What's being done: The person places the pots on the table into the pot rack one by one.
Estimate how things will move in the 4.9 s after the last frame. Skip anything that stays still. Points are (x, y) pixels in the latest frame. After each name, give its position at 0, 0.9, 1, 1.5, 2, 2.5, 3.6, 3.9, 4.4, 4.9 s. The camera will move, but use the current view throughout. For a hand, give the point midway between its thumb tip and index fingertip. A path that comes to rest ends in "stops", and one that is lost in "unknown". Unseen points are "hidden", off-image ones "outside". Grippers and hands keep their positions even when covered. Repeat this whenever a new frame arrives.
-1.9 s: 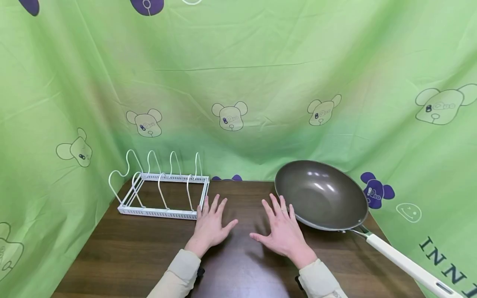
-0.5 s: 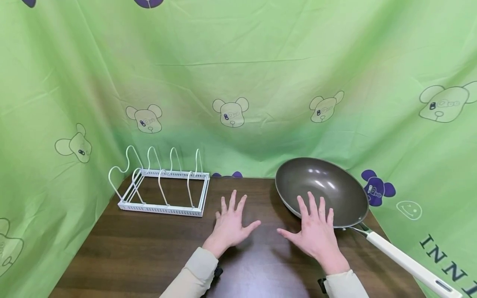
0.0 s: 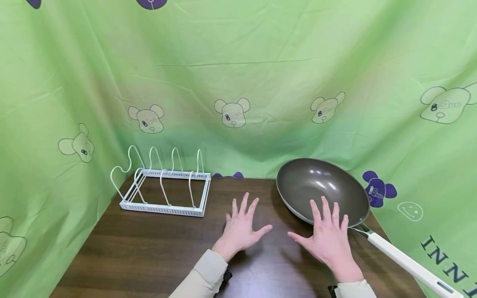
left hand: (277, 211) (290, 209) (291, 209) unknown
right hand: (314, 216) (339, 225) unknown

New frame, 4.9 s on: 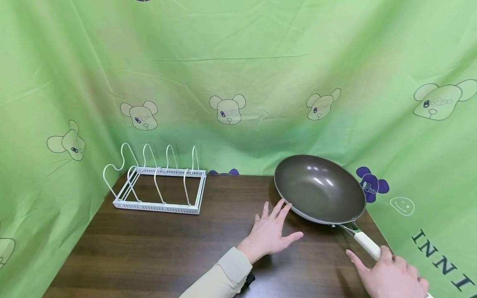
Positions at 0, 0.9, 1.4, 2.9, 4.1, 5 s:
dark wok with white handle: (320, 190) (322, 189) (324, 190) (329, 191) stops
left hand: (309, 216) (319, 222) (322, 222) (334, 230) (333, 236) (333, 242)
right hand: (379, 251) (362, 256) (352, 260) (333, 256) unknown

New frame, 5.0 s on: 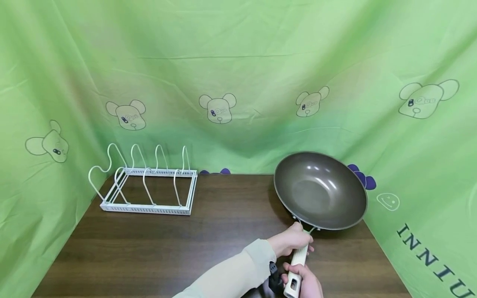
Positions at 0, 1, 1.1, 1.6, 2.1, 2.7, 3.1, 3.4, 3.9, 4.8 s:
dark wok with white handle: (320, 190) (319, 191) (319, 190) (320, 191) (321, 190) (328, 181) (329, 178) (330, 174) (332, 171) (329, 168)
left hand: (323, 239) (327, 238) (327, 238) (328, 238) (326, 239) (327, 234) (326, 233) (327, 231) (327, 229) (325, 226)
right hand: (299, 264) (310, 257) (310, 257) (311, 259) (309, 259) (310, 254) (309, 252) (308, 250) (307, 249) (304, 247)

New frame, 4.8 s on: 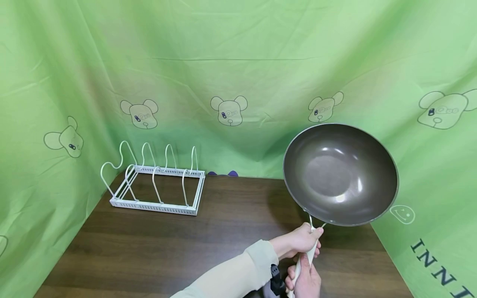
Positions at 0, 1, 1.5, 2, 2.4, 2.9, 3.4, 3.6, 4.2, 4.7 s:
dark wok with white handle: (341, 175) (338, 167) (336, 166) (335, 162) (336, 164) (333, 159) (332, 158) (331, 158) (331, 156) (328, 154)
left hand: (334, 234) (331, 230) (330, 229) (330, 226) (331, 227) (332, 226) (330, 224) (330, 224) (329, 222) (328, 220)
right hand: (312, 256) (310, 253) (310, 253) (309, 250) (309, 252) (310, 250) (310, 250) (310, 251) (310, 248) (307, 246)

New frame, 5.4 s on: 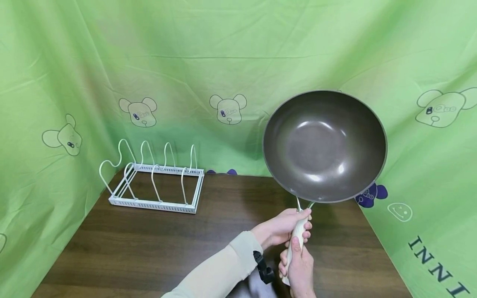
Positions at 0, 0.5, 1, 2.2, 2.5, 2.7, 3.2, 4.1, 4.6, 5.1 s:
dark wok with white handle: (325, 147) (321, 142) (316, 138) (307, 132) (305, 131) (305, 130) (298, 129) (292, 125) (288, 125) (282, 125)
left hand: (324, 217) (320, 213) (316, 208) (309, 204) (308, 203) (307, 202) (303, 200) (299, 197) (297, 197) (294, 196)
right hand: (303, 241) (300, 237) (297, 234) (291, 230) (290, 229) (289, 229) (287, 227) (283, 224) (281, 223) (278, 223)

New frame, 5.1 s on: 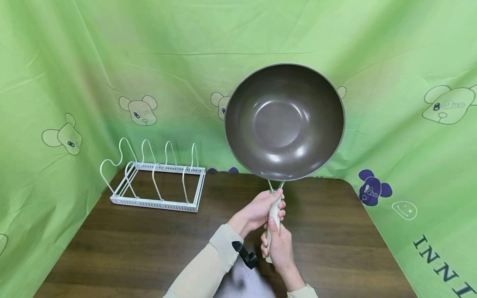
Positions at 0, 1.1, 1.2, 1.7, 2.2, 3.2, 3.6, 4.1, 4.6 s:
dark wok with white handle: (285, 123) (277, 120) (277, 121) (275, 121) (271, 120) (260, 118) (258, 119) (253, 118) (250, 117)
left hand: (296, 195) (291, 193) (291, 193) (290, 193) (286, 192) (278, 190) (276, 190) (274, 189) (271, 189)

